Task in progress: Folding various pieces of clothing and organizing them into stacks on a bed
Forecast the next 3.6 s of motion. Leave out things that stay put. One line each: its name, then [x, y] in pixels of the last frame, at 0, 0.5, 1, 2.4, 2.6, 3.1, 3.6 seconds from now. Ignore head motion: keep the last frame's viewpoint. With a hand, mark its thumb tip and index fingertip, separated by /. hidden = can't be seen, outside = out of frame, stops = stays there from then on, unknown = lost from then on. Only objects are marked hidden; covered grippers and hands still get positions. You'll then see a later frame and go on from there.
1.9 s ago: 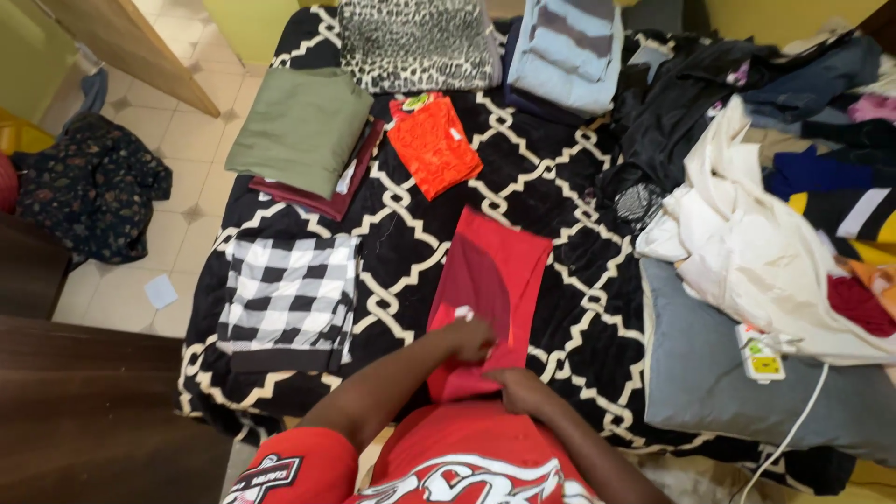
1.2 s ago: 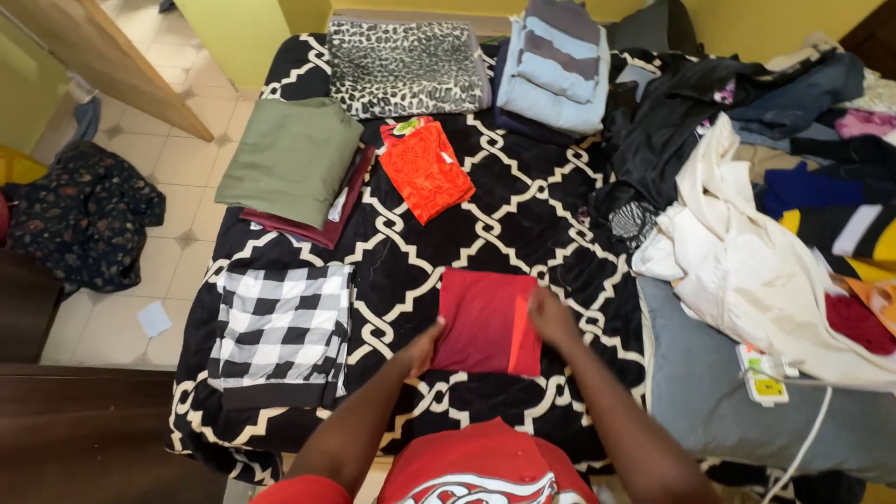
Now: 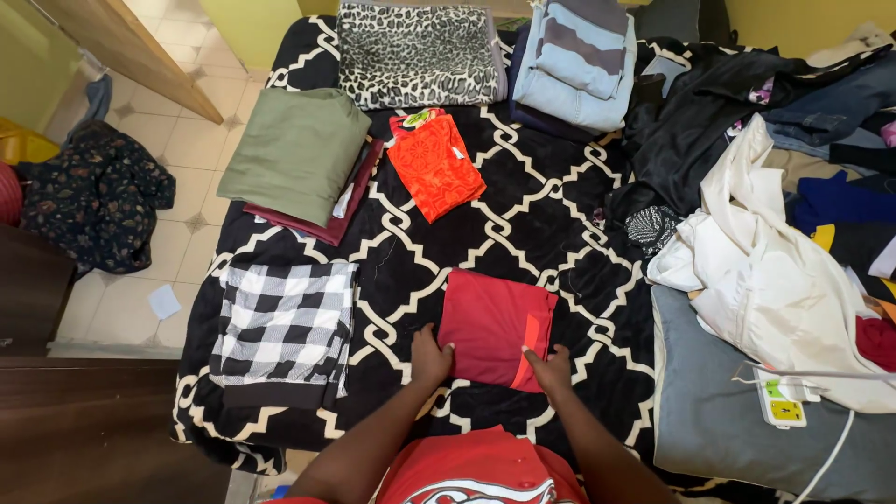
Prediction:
red and maroon garment with orange stripe: [496, 329] [489, 369] [492, 366] [488, 368] [441, 308] [274, 84] [288, 133]
left hand: [450, 342]/[435, 326] [454, 384]/[465, 373] [460, 368]/[466, 370] [450, 367]/[458, 358] [420, 319]/[428, 308] [279, 114]/[272, 115] [282, 175]/[276, 168]
right hand: [526, 350]/[554, 347] [531, 394]/[522, 381] [522, 382]/[517, 372] [526, 388]/[519, 377] [505, 358]/[499, 336] [507, 351]/[500, 340] [514, 362]/[509, 355]

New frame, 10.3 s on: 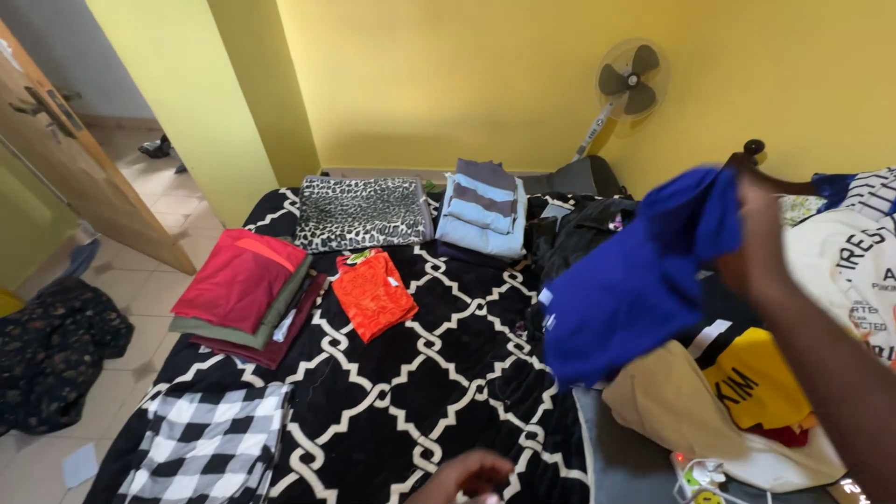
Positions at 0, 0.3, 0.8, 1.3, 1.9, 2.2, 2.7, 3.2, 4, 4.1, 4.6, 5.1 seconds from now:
royal blue T-shirt with white lettering: [637, 280] [521, 411] [496, 457] [468, 455] [454, 451] [431, 348] [428, 435] [413, 446] [428, 431] [436, 447] [441, 431] [440, 417]
left hand: [497, 500]/[510, 469] [506, 492]/[494, 421] [463, 460]/[474, 459] [420, 443]/[439, 437] [376, 431]/[379, 425] [260, 321]/[280, 301] [203, 417]/[224, 412] [76, 441]/[102, 438] [260, 323]/[282, 313] [323, 379]/[335, 375] outside outside
right hand: [708, 203]/[699, 191] [560, 372]/[539, 369] [673, 401]/[659, 386] outside [511, 437]/[524, 444] [596, 327]/[589, 318] [627, 446]/[632, 445] [685, 450]/[690, 442] [552, 348]/[554, 350] [537, 400]/[530, 416] outside [526, 486]/[531, 486]

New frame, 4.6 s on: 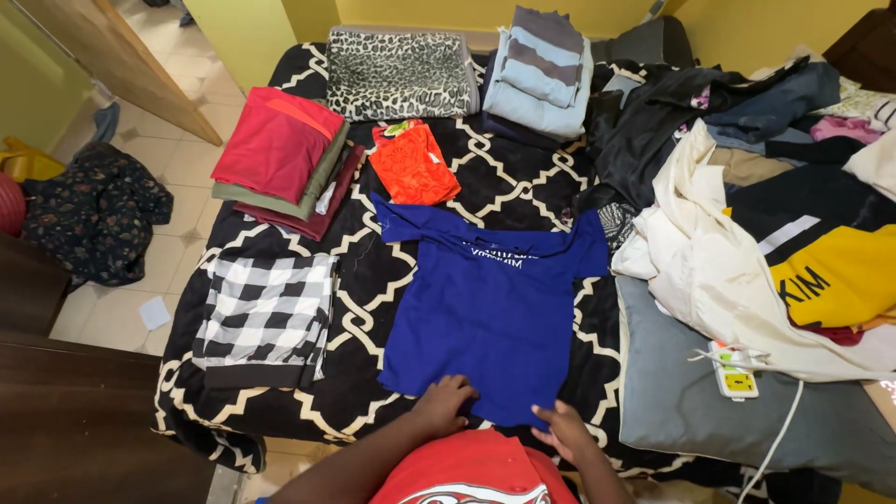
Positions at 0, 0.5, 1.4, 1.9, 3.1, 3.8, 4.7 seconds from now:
royal blue T-shirt with white lettering: [486, 308] [487, 296] [494, 295] [493, 290] [544, 358] [479, 316] [459, 313]
left hand: [465, 420]/[477, 395] [472, 380]/[480, 372] [499, 368]/[494, 378] [519, 350]/[512, 367] [572, 390]/[594, 401] [317, 279]/[318, 288] [525, 389]/[522, 337]
right hand: [535, 404]/[536, 396] [567, 361]/[571, 360] [514, 377]/[507, 381] [518, 398]/[525, 404] [558, 330]/[554, 334] [631, 313]/[620, 332] [511, 314]/[500, 304]

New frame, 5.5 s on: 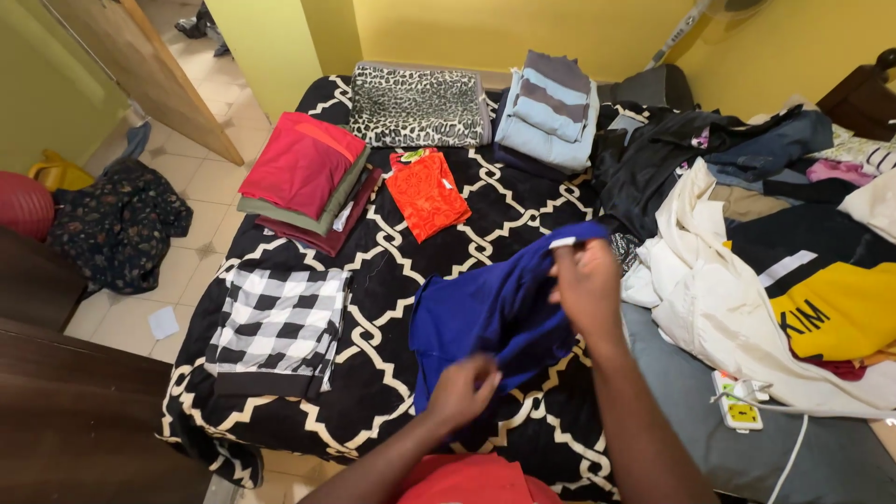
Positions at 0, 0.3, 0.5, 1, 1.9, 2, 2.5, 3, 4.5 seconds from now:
royal blue T-shirt with white lettering: [493, 315] [499, 340] [489, 350] [473, 367] [496, 293] [489, 288] [480, 336] [489, 375] [505, 376]
left hand: [495, 378]/[491, 373] [493, 303]/[492, 287] [444, 257]/[446, 259] [502, 412]/[502, 397] [513, 303]/[507, 216] [511, 304]/[478, 217] [463, 323]/[489, 276] [489, 370]/[479, 326] [500, 351]/[503, 346]
right hand: [558, 243]/[561, 255] [544, 279]/[543, 271] [519, 329]/[521, 331] [525, 395]/[521, 401] [499, 372]/[494, 363] [507, 358]/[505, 373] [540, 350]/[526, 349] [507, 362]/[506, 369] [556, 321]/[546, 325]

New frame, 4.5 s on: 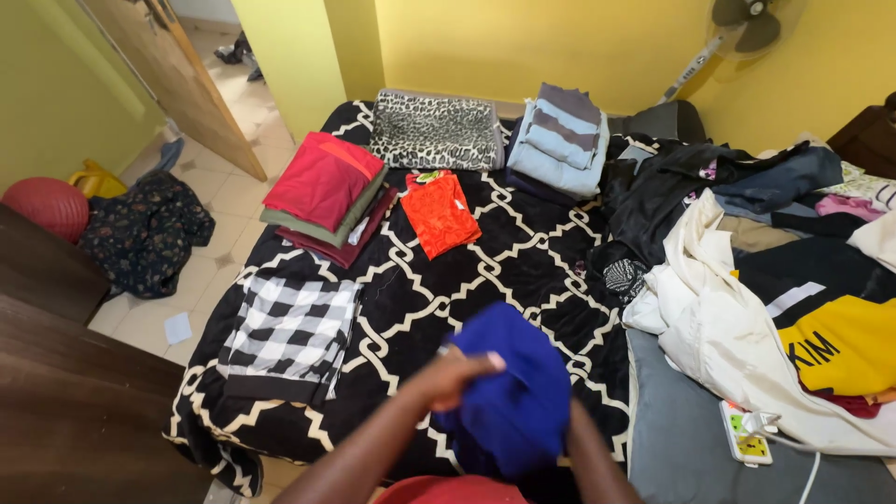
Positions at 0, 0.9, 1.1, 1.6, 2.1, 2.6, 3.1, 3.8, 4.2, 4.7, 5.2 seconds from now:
royal blue T-shirt with white lettering: [507, 392] [499, 372] [497, 376] [465, 366] [459, 382] [443, 379] [447, 379] [472, 378] [502, 373] [500, 393] [502, 403]
left hand: [502, 366]/[506, 363] [437, 333]/[418, 288] [437, 327]/[440, 317] [440, 279]/[442, 278] [406, 311]/[415, 326] [395, 296]/[400, 308] [396, 305]/[406, 314] [411, 330]/[410, 341] [421, 345]/[433, 343] [407, 348]/[419, 352] [438, 391]/[447, 340]
right hand: [559, 341]/[549, 345] [661, 338]/[644, 339] [654, 352]/[637, 361] [523, 443]/[523, 460] [528, 377]/[540, 321] [472, 420]/[465, 419] [502, 397]/[493, 390] [573, 349]/[573, 329] [623, 313]/[618, 306] [587, 355]/[580, 357] [572, 393]/[611, 386]

